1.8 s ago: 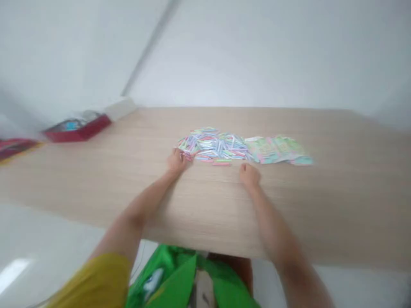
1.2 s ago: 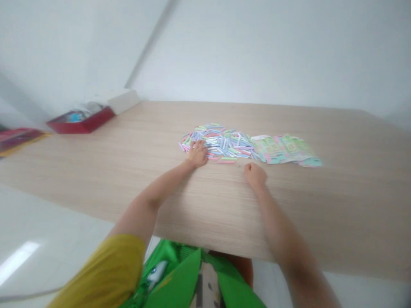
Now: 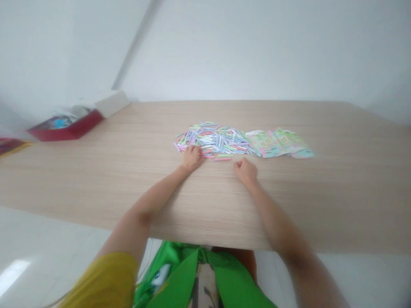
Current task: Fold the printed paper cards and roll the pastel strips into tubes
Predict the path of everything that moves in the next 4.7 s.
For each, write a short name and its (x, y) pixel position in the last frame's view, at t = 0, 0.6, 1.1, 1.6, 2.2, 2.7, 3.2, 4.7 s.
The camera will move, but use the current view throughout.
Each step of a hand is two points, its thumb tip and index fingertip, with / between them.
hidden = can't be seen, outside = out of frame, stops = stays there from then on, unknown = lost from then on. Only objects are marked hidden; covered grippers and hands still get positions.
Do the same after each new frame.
pastel printed paper box: hidden hidden hidden (254, 142) (207, 164) (208, 170) (217, 185) (216, 166)
left hand: (200, 155)/(201, 151) (205, 158)/(208, 154) (213, 166)/(210, 154) (214, 166)/(215, 151) (209, 165)/(216, 151) (207, 158)/(216, 156) (223, 185)/(226, 162) (211, 162)/(201, 148)
right hand: (237, 163)/(239, 165) (269, 155)/(268, 155) (263, 153)/(265, 147) (275, 148)/(270, 147) (229, 171)/(225, 173) (222, 179)/(219, 173) (250, 172)/(253, 174) (221, 178)/(223, 170)

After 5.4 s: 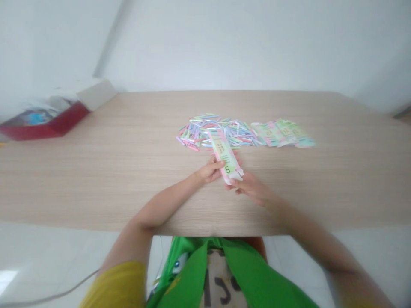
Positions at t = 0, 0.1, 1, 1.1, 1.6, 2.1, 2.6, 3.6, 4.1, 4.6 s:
pastel printed paper box: (225, 157) (227, 159) (223, 160) (222, 160) (238, 162) (228, 186) (218, 195) (217, 191) (203, 169) (176, 158)
left hand: (226, 163)/(235, 154) (227, 163)/(236, 156) (237, 171)/(237, 154) (238, 173)/(238, 156) (269, 189)/(260, 153) (264, 222)/(253, 179) (259, 215)/(238, 183) (247, 214)/(239, 188) (226, 193)/(220, 183) (183, 166)/(168, 167)
right hand: (229, 180)/(228, 179) (234, 173)/(229, 175) (235, 176)/(254, 155) (238, 175)/(257, 156) (290, 171)/(272, 162) (268, 184)/(259, 170) (258, 183)/(249, 175) (248, 198)/(242, 186) (236, 207)/(225, 199) (254, 208)/(252, 206)

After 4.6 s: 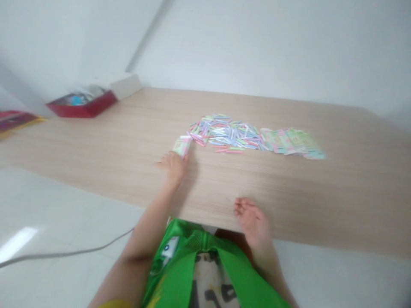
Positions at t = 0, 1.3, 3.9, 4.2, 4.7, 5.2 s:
pastel printed paper box: (181, 148) (161, 146) stops
pastel printed paper box: hidden hidden (285, 121) (256, 138) (231, 148) (248, 160)
left hand: (186, 156)/(173, 155) (222, 174)/(221, 175) (219, 147)/(217, 148) (226, 149)/(217, 123) (238, 163)/(237, 150) (242, 175)/(241, 160)
right hand: (245, 203)/(243, 201) (249, 208)/(245, 204) (287, 128)/(291, 127) (267, 142)/(267, 138) (242, 158)/(235, 147) (239, 151)/(246, 148)

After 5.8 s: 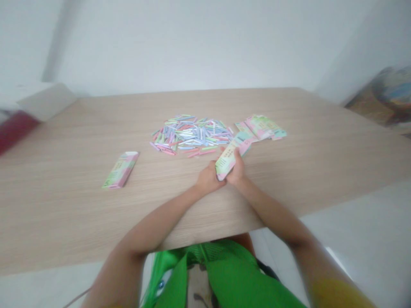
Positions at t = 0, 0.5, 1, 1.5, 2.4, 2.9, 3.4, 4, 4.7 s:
pastel printed paper box: (233, 154) (231, 159) (229, 159) (232, 158) (233, 160) (237, 158) (238, 157) (243, 153) (242, 153)
left hand: (225, 180)/(218, 165) (220, 188)/(228, 177) (226, 181)/(226, 173) (227, 181)/(220, 163) (223, 174)/(222, 168) (228, 182)/(223, 162) (228, 175)/(226, 167) (225, 173)/(234, 167) (225, 180)/(233, 176)
right hand: (233, 149)/(223, 150) (246, 141)/(227, 150) (236, 147)/(227, 152) unknown

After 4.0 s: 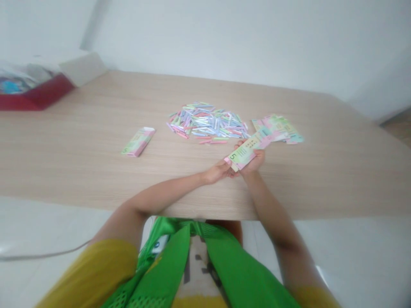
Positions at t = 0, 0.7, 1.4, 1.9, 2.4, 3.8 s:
pastel printed paper box: (254, 148) (252, 147) (259, 150) (238, 151) (140, 141) (145, 135)
left hand: (232, 162)/(242, 161) (230, 169)/(239, 168) (228, 148)/(241, 150) (232, 168)/(228, 150) (154, 150)/(141, 143) (148, 137)/(125, 135)
right hand: (255, 151)/(250, 141) (254, 151)/(248, 144) (242, 159)/(244, 153) (237, 153)/(233, 153) (225, 160)/(225, 156) (220, 163)/(218, 158)

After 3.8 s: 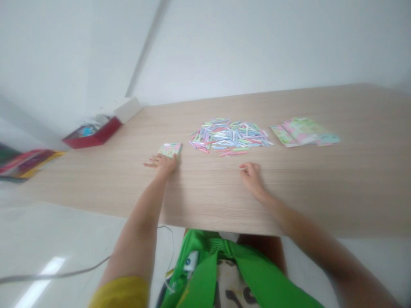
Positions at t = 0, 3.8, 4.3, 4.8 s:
pastel printed paper box: (284, 135) (264, 154) (259, 163) (261, 173)
left hand: (174, 154)/(157, 155) (258, 183)/(256, 153) (247, 181)/(257, 160) (254, 190)/(259, 172)
right hand: (243, 172)/(240, 167) (252, 153)/(251, 157) (262, 148)/(256, 152) (262, 157)/(249, 163)

